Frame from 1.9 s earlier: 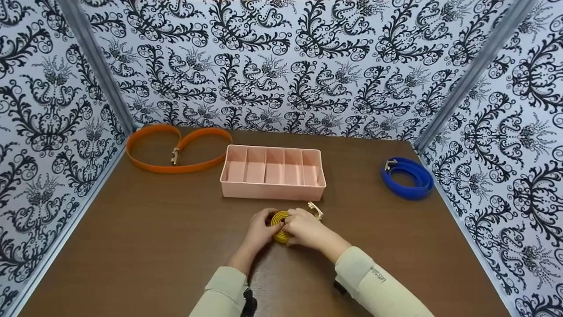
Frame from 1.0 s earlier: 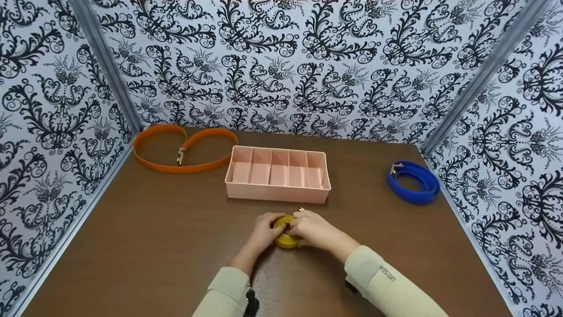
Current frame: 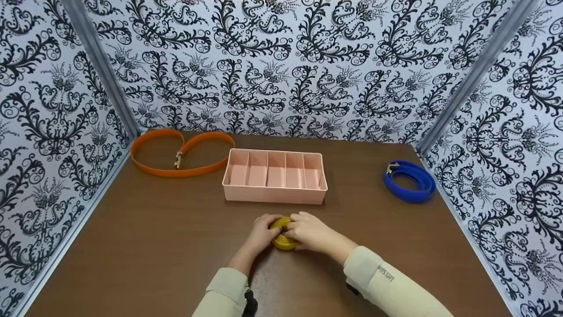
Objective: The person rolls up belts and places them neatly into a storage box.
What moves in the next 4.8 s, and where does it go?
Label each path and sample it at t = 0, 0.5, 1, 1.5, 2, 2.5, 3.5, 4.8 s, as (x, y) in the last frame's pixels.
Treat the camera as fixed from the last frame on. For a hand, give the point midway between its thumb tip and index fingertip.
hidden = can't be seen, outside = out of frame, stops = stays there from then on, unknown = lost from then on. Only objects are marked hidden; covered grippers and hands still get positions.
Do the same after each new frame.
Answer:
yellow belt: (282, 233) (278, 232) (278, 234) (278, 236) (278, 240) (279, 240) (235, 167) (238, 161)
left hand: (284, 225) (283, 224) (283, 226) (285, 227) (279, 231) (278, 239) (234, 175) (241, 173)
right hand: (292, 246) (289, 248) (286, 248) (287, 251) (286, 250) (281, 242) (314, 197) (314, 194)

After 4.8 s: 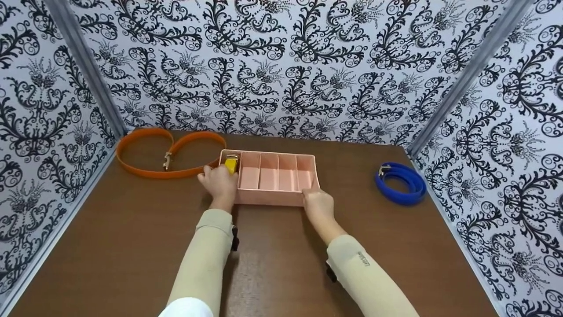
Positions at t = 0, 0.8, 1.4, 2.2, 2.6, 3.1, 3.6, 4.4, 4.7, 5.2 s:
blue belt: (400, 183) (400, 183) (400, 183) (400, 183) (398, 186) (388, 193) (377, 202) (344, 224) (333, 230) (323, 235)
left hand: (233, 175) (227, 173) (254, 174) (280, 218) (282, 219) (280, 222) (281, 229) (296, 241) (296, 254) (288, 262)
right hand: (307, 197) (307, 197) (325, 196) (385, 197) (388, 208) (381, 221) (360, 234) (320, 258) (315, 265) (328, 247)

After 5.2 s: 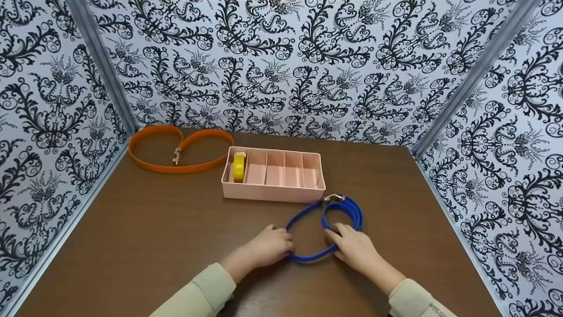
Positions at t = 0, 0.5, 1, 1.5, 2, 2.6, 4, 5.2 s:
blue belt: (327, 228) (315, 232) (298, 229) (293, 225) (289, 226) (307, 230) (303, 222) (311, 254)
left hand: (293, 255) (278, 248) (259, 238) (259, 231) (266, 240) (270, 240) (245, 235) (260, 240)
right hand: (332, 242) (328, 259) (338, 251) (328, 235) (311, 232) (325, 260) (381, 217) (377, 235)

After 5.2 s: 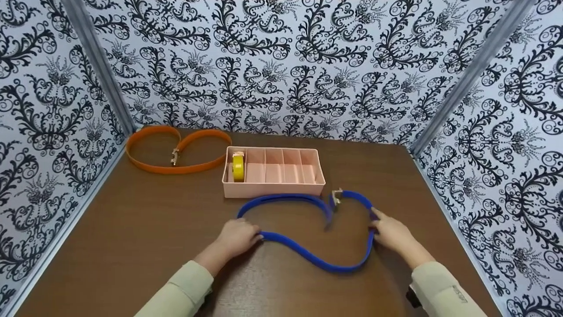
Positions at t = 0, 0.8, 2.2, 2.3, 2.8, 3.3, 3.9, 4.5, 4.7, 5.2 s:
blue belt: (310, 254) (297, 231) (322, 223) (324, 222) (312, 235) (320, 228) stops
left hand: (259, 240) (228, 240) (261, 250) (259, 249) (240, 239) (227, 226) (213, 204) (223, 211) (229, 212) (224, 211)
right hand: (376, 233) (387, 227) (292, 248) (297, 247) (322, 236) (335, 229) stops

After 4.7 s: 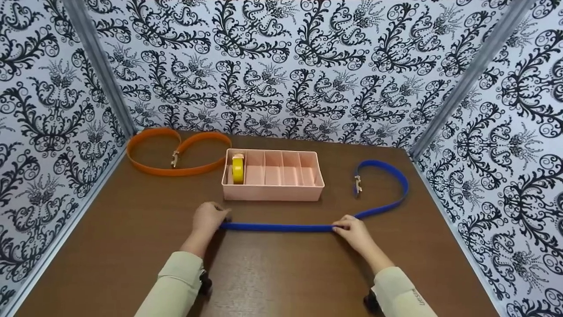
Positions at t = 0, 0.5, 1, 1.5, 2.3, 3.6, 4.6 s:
blue belt: (318, 228) (320, 228) (319, 227) (320, 226) (323, 225) (348, 209) (339, 197)
left hand: (227, 214) (223, 213) (231, 217) (244, 223) (253, 226) (274, 228) (290, 226)
right hand: (333, 230) (333, 229) (333, 227) (332, 226) (332, 226) (295, 226) (293, 226)

